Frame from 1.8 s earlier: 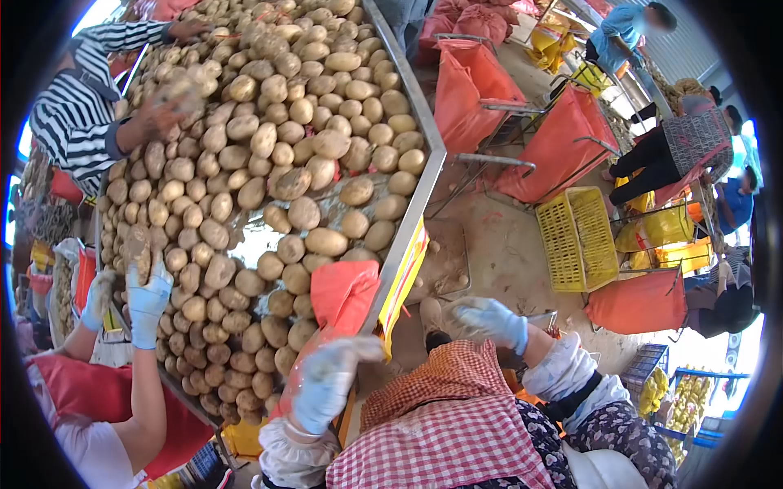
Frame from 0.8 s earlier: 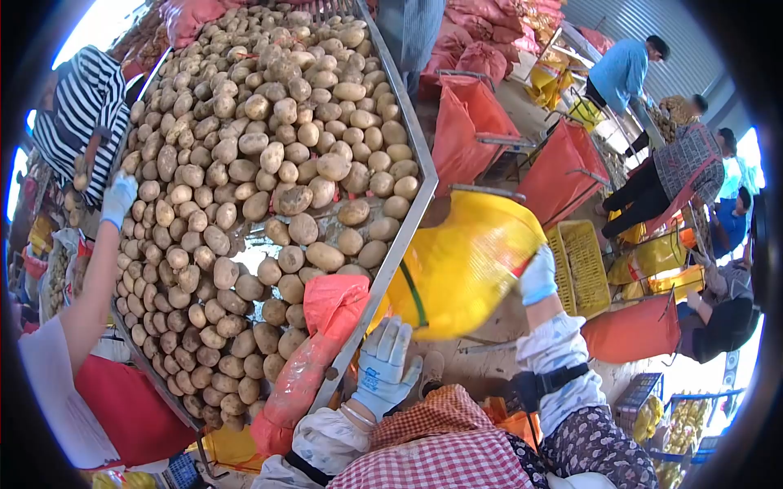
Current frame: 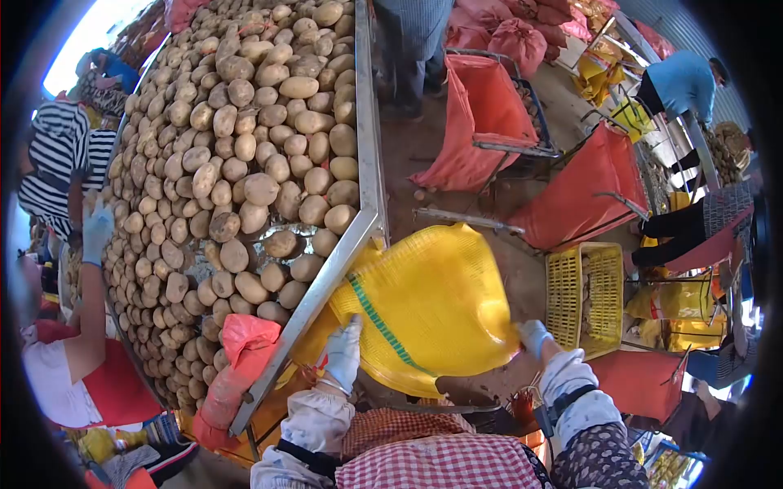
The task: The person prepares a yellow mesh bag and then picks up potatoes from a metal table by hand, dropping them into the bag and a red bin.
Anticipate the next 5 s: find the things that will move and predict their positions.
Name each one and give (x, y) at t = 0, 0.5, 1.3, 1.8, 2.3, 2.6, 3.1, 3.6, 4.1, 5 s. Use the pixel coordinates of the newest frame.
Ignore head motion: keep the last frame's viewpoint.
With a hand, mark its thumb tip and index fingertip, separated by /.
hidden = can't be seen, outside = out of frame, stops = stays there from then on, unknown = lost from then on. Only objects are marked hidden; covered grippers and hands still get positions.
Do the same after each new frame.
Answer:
yellow mesh bag: (431, 306) (455, 310) (417, 309) (438, 297) (443, 286) (452, 291) (468, 288) (471, 246) (476, 254) (477, 273)
left hand: (351, 316)/(359, 314) (368, 313)/(371, 307) (391, 303)/(397, 292) (413, 299)/(392, 285) (413, 293)/(413, 300) (411, 320)/(401, 280) (431, 277)/(422, 271) (403, 236)/(401, 222) (400, 243)/(408, 242) (416, 301)/(428, 285)
right hand: (516, 336)/(515, 335) (548, 277)/(540, 278) (424, 342)/(421, 312) (459, 289)/(463, 286) (449, 287)/(444, 294) (458, 286)/(462, 289) (491, 301)/(493, 293) (507, 250)/(502, 252) (512, 258)/(509, 263) (511, 272)/(507, 257)

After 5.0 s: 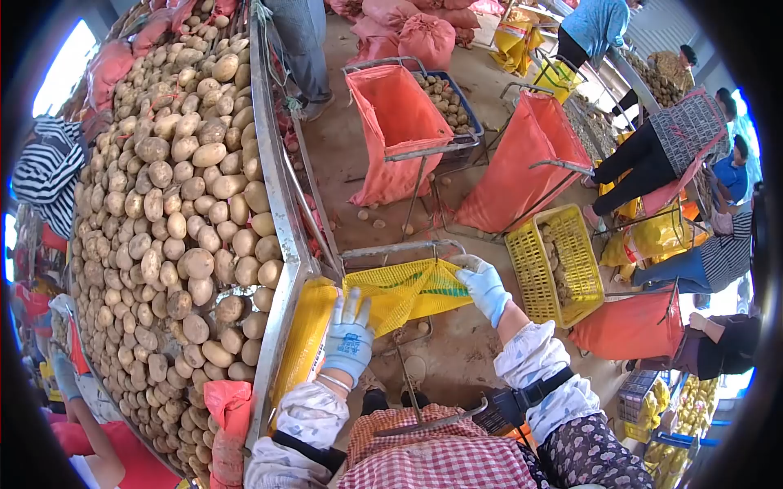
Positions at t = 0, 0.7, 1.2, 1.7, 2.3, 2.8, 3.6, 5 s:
yellow mesh bag: (406, 293) (406, 299) (404, 282) (398, 296) (399, 285) (396, 307) (397, 334) (393, 339)
left hand: (368, 328)/(376, 310) (409, 352)/(407, 346) (409, 325)/(406, 318) (392, 357)/(388, 351) (408, 354)/(401, 342) (410, 405)/(393, 364) (387, 420)/(376, 393) (378, 401)/(369, 382)
right hand: (455, 275)/(447, 261) (455, 272)/(453, 262) (444, 239)/(444, 235) (451, 301)/(452, 285) (449, 278)/(448, 251) (439, 331)/(436, 318) (447, 405)/(444, 372) (457, 375)/(443, 366)

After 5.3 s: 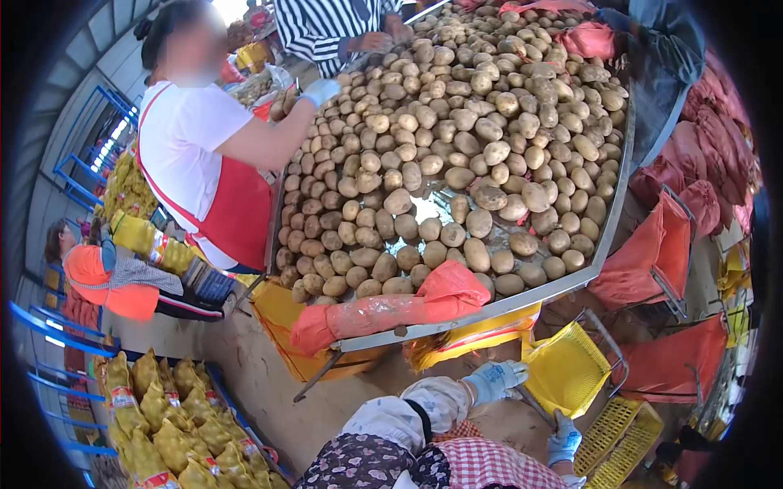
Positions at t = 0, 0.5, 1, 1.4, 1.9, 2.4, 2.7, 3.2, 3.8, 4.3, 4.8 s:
handful of potatoes: hidden hidden hidden (402, 225) (389, 209) (377, 194) (432, 188) (435, 168) (385, 158) (402, 146) (422, 132)
left hand: (516, 397)/(524, 376) (328, 265)/(319, 242) (281, 266)/(272, 252) (307, 269)/(299, 250) (358, 248)/(355, 223) (313, 196)/(305, 180) (352, 210)/(354, 202) (372, 199)/(373, 184) (309, 189)/(324, 187) (314, 229)/(317, 226) (409, 183)/(406, 162)
right hand: (554, 431)/(554, 414) (560, 415)/(566, 394) (421, 241)/(423, 215) (403, 212)/(398, 205) (362, 198)/(366, 194) (371, 196)/(378, 188) (439, 165)/(427, 173) (418, 170)/(439, 159) (376, 162)/(389, 150) (390, 159)/(398, 154) (426, 122)/(426, 126)

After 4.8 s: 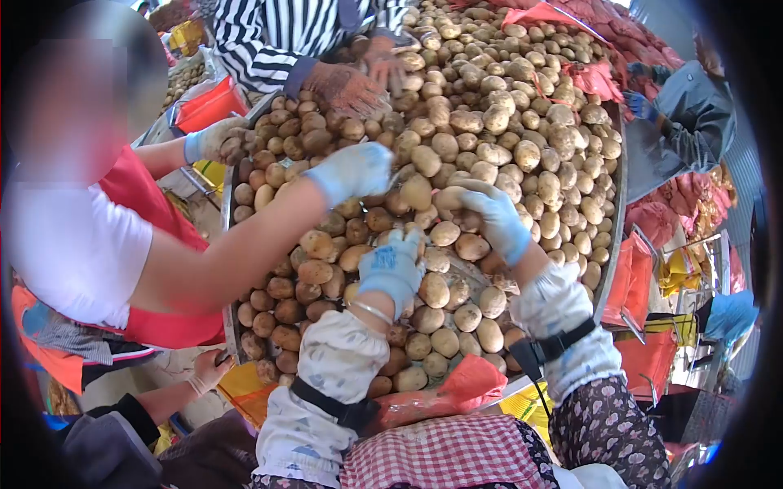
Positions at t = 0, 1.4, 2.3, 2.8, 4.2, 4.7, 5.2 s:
handful of potatoes: (448, 202) (575, 410) hidden hidden hidden hidden hidden
left hand: (422, 264)/(413, 231) (577, 412)/(596, 380) (547, 407)/(545, 397) (305, 386)/(281, 363) (280, 368)/(260, 343) (279, 332)/(259, 305) (287, 273)/(273, 255)
right hand: (461, 194)/(448, 188) (586, 391)/(567, 382) (668, 341)/(660, 340) (538, 352)/(533, 338) (362, 390)/(348, 368) (356, 369)/(341, 333) (343, 366)/(331, 338)

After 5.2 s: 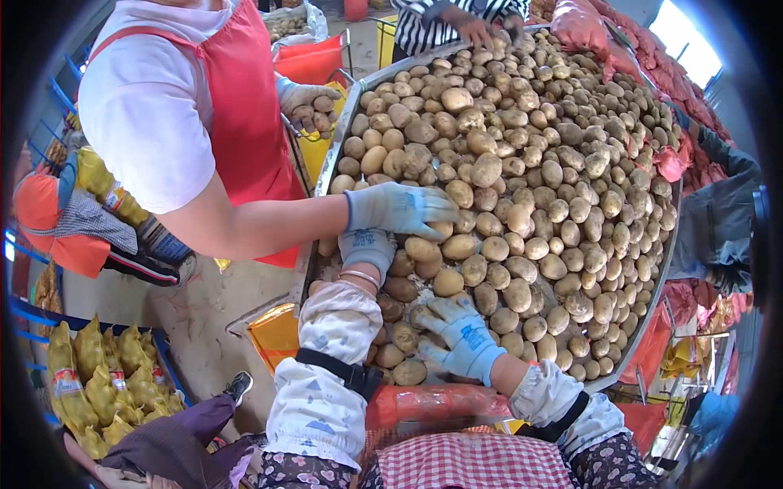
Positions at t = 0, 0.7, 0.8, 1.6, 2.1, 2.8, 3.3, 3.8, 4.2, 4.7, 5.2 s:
handful of potatoes: hidden hidden hidden hidden hidden hidden (558, 352) (474, 346) (438, 350) (504, 371) (524, 389)
left hand: (385, 238)/(377, 216) (414, 323)/(405, 277) (426, 327)/(421, 280) (426, 231)/(428, 203) (433, 308)/(430, 266) (425, 327)/(421, 293) (415, 321)/(420, 292) (308, 325)/(321, 313) (373, 350)/(370, 326) (505, 388)/(496, 338) (517, 359)/(526, 351)
right hand: (428, 343)/(423, 312) (480, 322)/(480, 316) (463, 331)/(463, 320) (504, 324)/(497, 301) (484, 340)/(487, 325) (494, 308)/(500, 298) (572, 330)/(553, 334) (473, 336)/(477, 321) (443, 360)/(434, 343) (511, 362)/(489, 358) (542, 364)/(511, 368)

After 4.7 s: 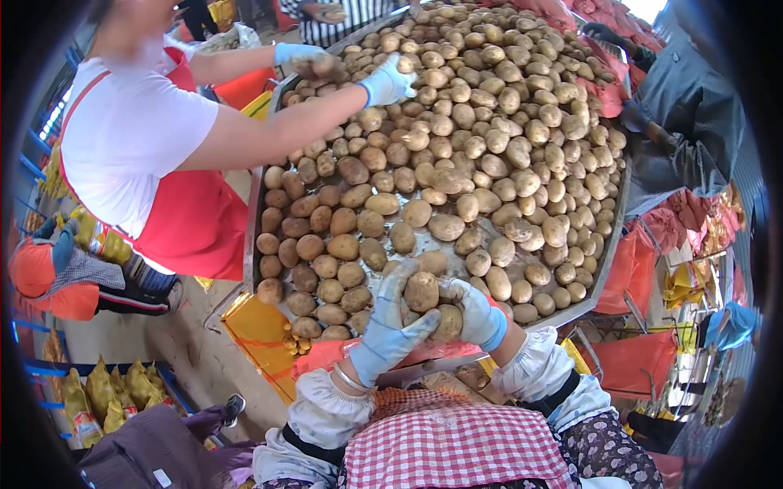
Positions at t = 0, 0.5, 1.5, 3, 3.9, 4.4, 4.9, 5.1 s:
handful of potatoes: (431, 301) (459, 316) hidden hidden hidden hidden hidden hidden
handful of potatoes: hidden hidden (499, 261) (450, 303) (466, 264) (471, 265) (528, 263) (560, 295)
left hand: (435, 317)/(410, 266) (434, 282)/(447, 275) (426, 297)/(421, 279) (387, 289)/(382, 276) (331, 265)/(327, 247) (274, 268)/(253, 246) (495, 241)/(511, 232) (529, 249)/(539, 258)
right hand: (437, 290)/(414, 291) (473, 287)/(439, 297) (484, 279)/(492, 250) (440, 326)/(443, 294) (471, 265)/(445, 243) (514, 243)/(478, 236) (584, 269)/(549, 242) (606, 297)/(577, 271)

